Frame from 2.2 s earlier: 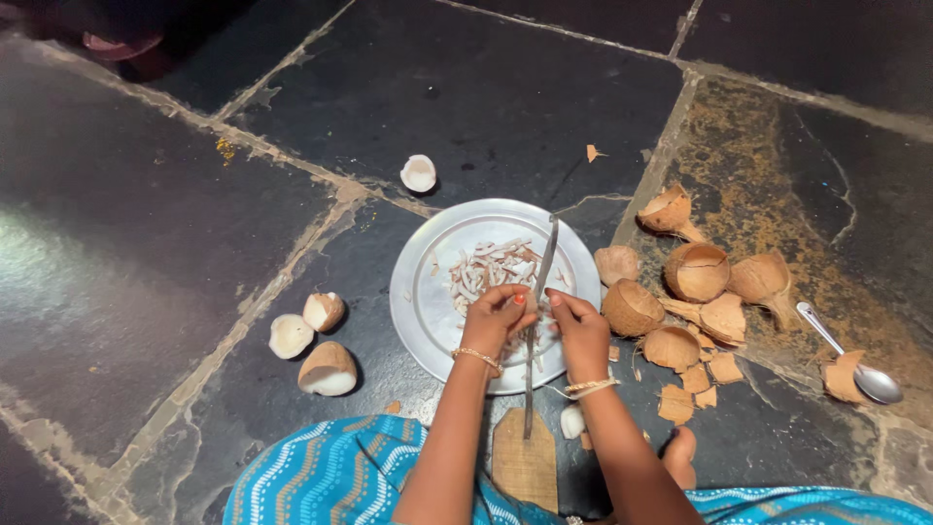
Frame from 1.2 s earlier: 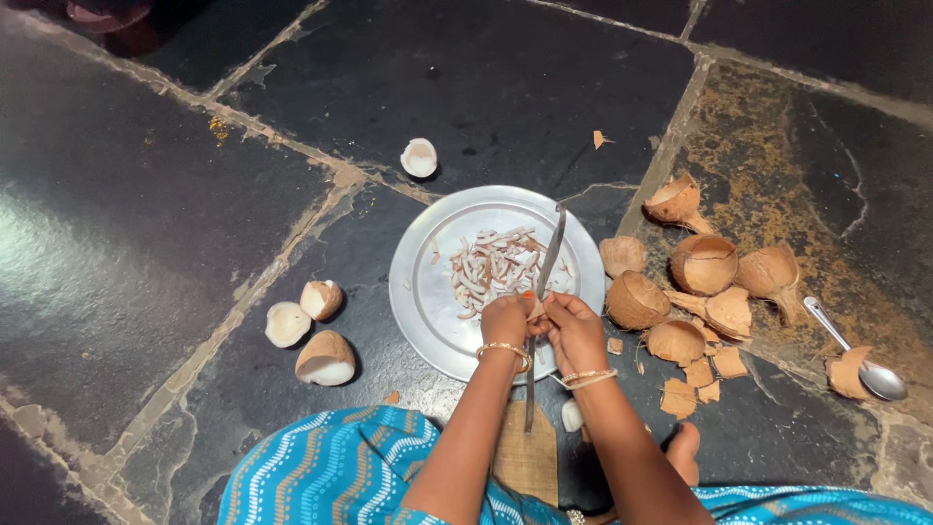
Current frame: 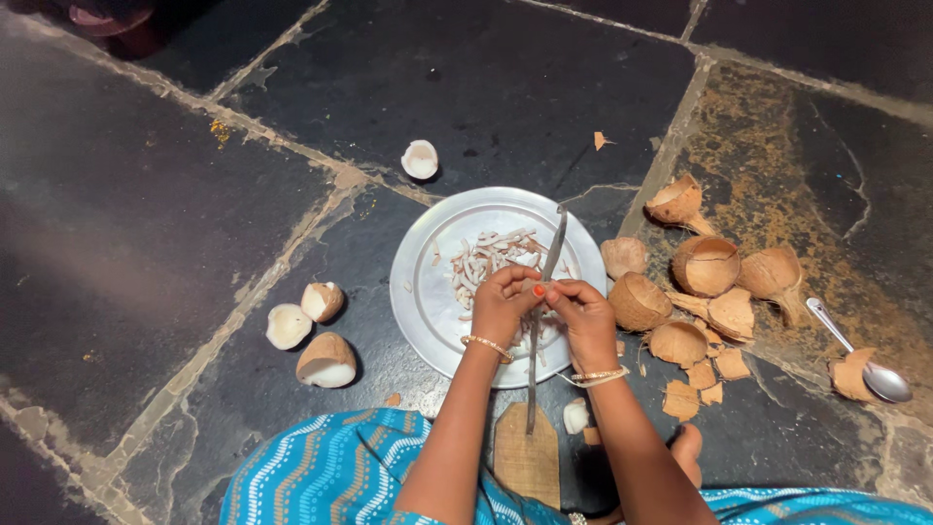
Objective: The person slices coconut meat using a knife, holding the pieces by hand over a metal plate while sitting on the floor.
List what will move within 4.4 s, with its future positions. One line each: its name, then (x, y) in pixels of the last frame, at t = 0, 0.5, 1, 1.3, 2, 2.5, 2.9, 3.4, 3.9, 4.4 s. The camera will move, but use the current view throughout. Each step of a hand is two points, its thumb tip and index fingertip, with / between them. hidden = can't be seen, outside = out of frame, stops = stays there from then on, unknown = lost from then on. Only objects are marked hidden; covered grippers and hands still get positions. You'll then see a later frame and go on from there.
small brown-skinned coconut piece: (541, 289) (535, 307) (537, 308) (539, 296) (537, 292) (539, 290) (537, 303) (534, 306) (538, 296) (534, 297)
left hand: (541, 291)/(537, 277) (532, 296)/(537, 299) (532, 298)/(530, 297) (532, 292)/(532, 282) (537, 292)/(540, 283) stops

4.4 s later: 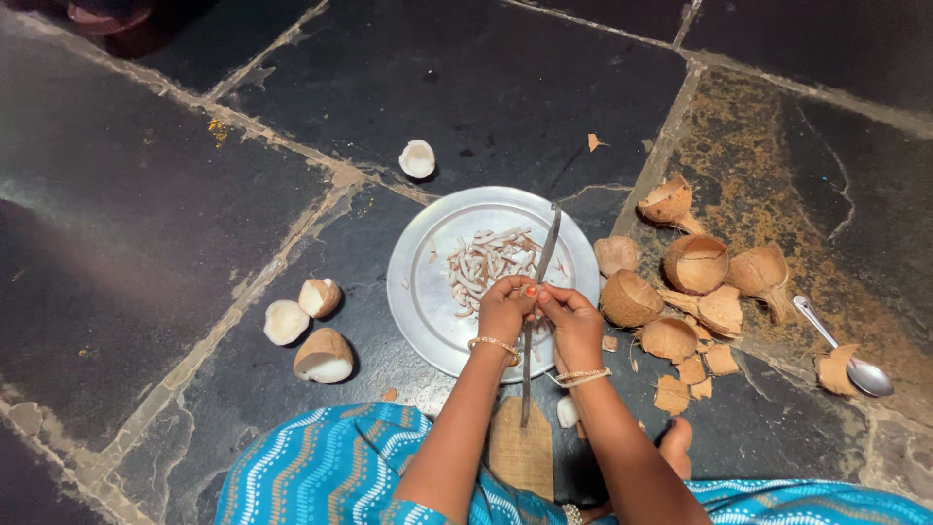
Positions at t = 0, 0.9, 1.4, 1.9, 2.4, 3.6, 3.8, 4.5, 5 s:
small brown-skinned coconut piece: (534, 292) (529, 314) (526, 306) (532, 295) (532, 303) (541, 287) (539, 286) (531, 306) (543, 286)
left hand: (535, 291)/(535, 284) (526, 304)/(525, 315) (519, 303)/(521, 298) (531, 297)/(532, 291) (530, 299)/(533, 297) (541, 291)/(540, 280) (539, 289)/(539, 280) (526, 301)/(527, 300) (538, 291)/(538, 281)
right hand: (542, 295)/(541, 287) (540, 302)/(536, 312) (544, 299)/(536, 301) (541, 301)/(542, 289) (542, 302)/(541, 297) (548, 294)/(547, 281) (546, 290)/(547, 285) (547, 296)/(543, 297) (555, 290)/(554, 279)

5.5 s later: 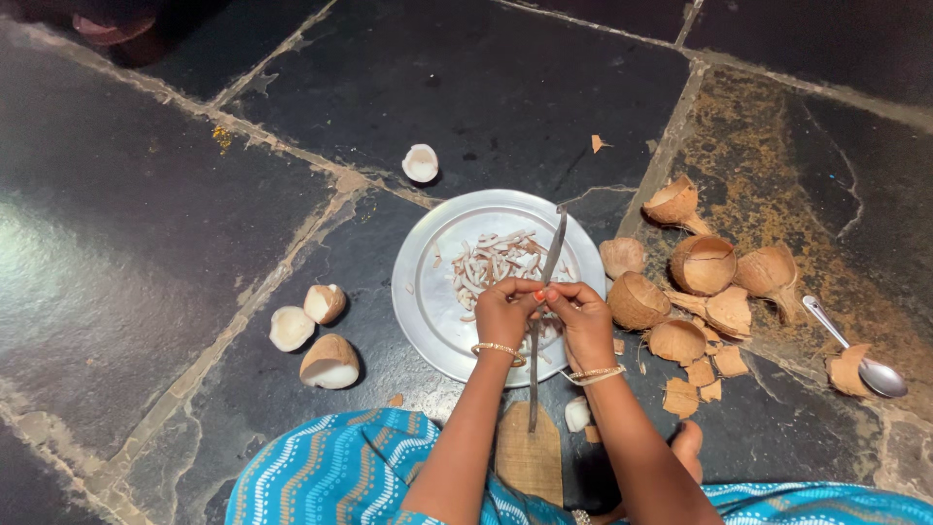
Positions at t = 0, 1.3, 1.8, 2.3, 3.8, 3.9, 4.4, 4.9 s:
small brown-skinned coconut piece: (542, 293) (490, 279) (491, 275) hidden hidden hidden hidden hidden
white coconut chunk with brown skin: (577, 414) (577, 414) (582, 415) (559, 359) (540, 301) (539, 305) (532, 320) (539, 298)
left hand: (544, 291)/(542, 288) (512, 303)/(512, 298) (509, 296)/(510, 299) (514, 304)/(516, 302) (532, 294)/(539, 299) (529, 295)/(536, 303) (520, 298)/(525, 313) (525, 284)/(531, 290)
right hand: (552, 293)/(549, 290) (555, 302)/(550, 299) (568, 407)/(595, 383) (554, 356)/(548, 340) (555, 298)/(551, 289) (552, 300)/(548, 293) (548, 303)/(543, 312) (561, 289)/(554, 281)

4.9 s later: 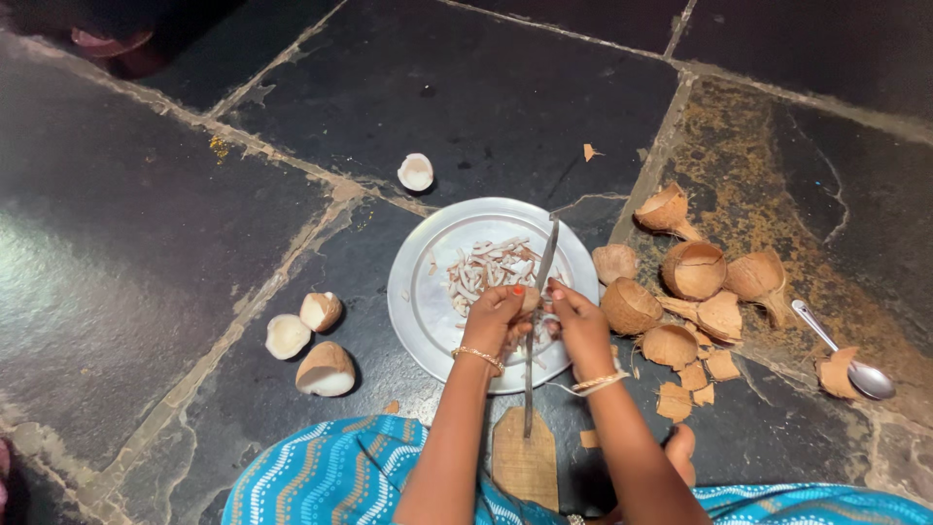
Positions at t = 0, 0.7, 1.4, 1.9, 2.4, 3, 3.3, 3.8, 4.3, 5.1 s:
white coconut chunk with brown skin: (531, 300) (529, 293) (527, 296) (533, 303) (536, 291) (531, 284) (533, 288) (519, 320) (538, 290) (532, 300)
left hand: (519, 289)/(525, 294) (537, 296)/(538, 289) (536, 294)/(536, 289) (527, 293)/(532, 299) (535, 293)/(536, 284) (533, 285)/(534, 282) (530, 282)/(533, 282) (517, 306)/(522, 313) (534, 289)/(535, 281) (527, 291)/(531, 298)
right hand: (554, 294)/(548, 286) (547, 300)/(547, 290) (544, 300)/(546, 300) (554, 295)/(544, 297) (551, 297)/(547, 285) (547, 289)/(547, 281) (550, 286)/(547, 284) (540, 301)/(536, 304) (555, 292)/(545, 285) (546, 295)/(541, 295)

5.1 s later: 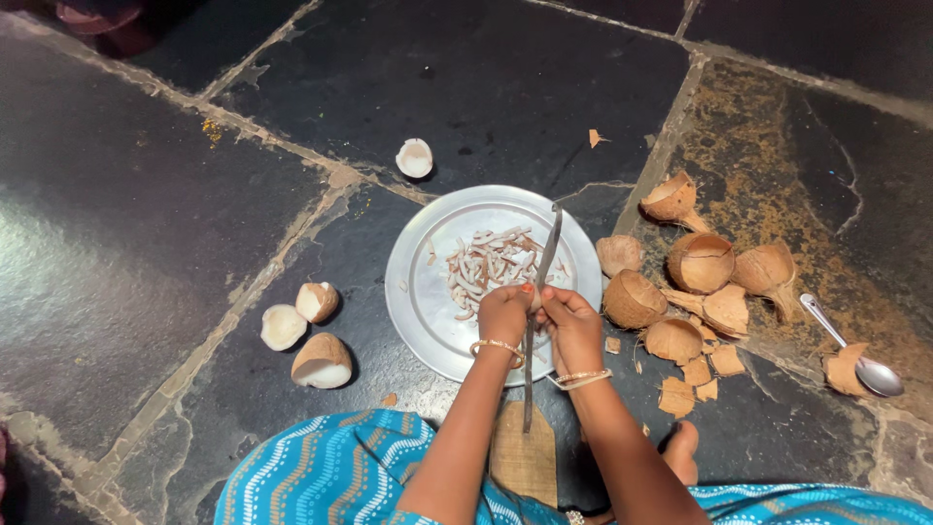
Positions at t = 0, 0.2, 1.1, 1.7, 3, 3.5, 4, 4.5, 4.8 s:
white coconut chunk with brown skin: (534, 299) (528, 309) (538, 296) (537, 292) (521, 314) (536, 298) (533, 284) (528, 309) (527, 318)
left hand: (528, 289)/(533, 296) (523, 294)/(527, 305) (539, 294)/(538, 283) (538, 294)/(536, 281) (520, 310)/(525, 320) (532, 297)/(527, 281) (535, 283)/(537, 273) (522, 301)/(528, 308) (527, 308)/(525, 313)
right hand: (548, 293)/(543, 293) (543, 295)/(539, 305) (560, 295)/(558, 284) (546, 299)/(547, 290) (541, 305)/(536, 314) (554, 296)/(547, 288) (549, 289)/(550, 282) (543, 307)/(540, 304) (547, 315)/(543, 313)

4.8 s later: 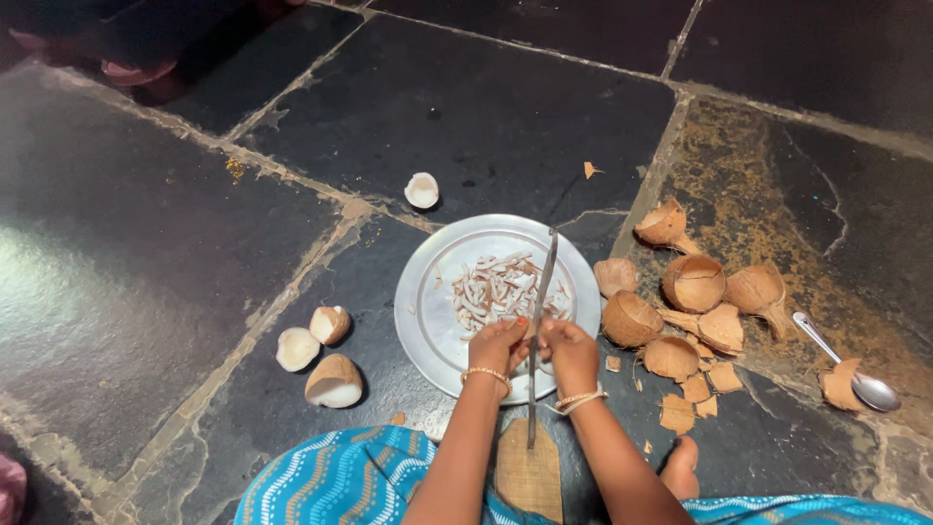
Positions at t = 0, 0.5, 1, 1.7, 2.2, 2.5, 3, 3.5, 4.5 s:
white coconut chunk with brown skin: (525, 330) (532, 313) (534, 312) (538, 309) (534, 306) (532, 317) (523, 326) (530, 317) (527, 315)
left hand: (524, 319)/(523, 324) (534, 316)/(532, 307) (533, 309)/(533, 307) (536, 308)/(536, 304) (533, 304)/(535, 303) (528, 307)/(532, 313) (520, 317)/(523, 322) (527, 317)/(527, 313) (528, 312)/(529, 314)
right hand: (544, 326)/(540, 324) (545, 315)/(542, 308) (546, 311)/(544, 312) (552, 309)/(544, 301) (541, 309)/(541, 307) (545, 311)/(544, 313) (541, 315)/(537, 327) (540, 312)/(535, 301) (537, 322)/(536, 307)

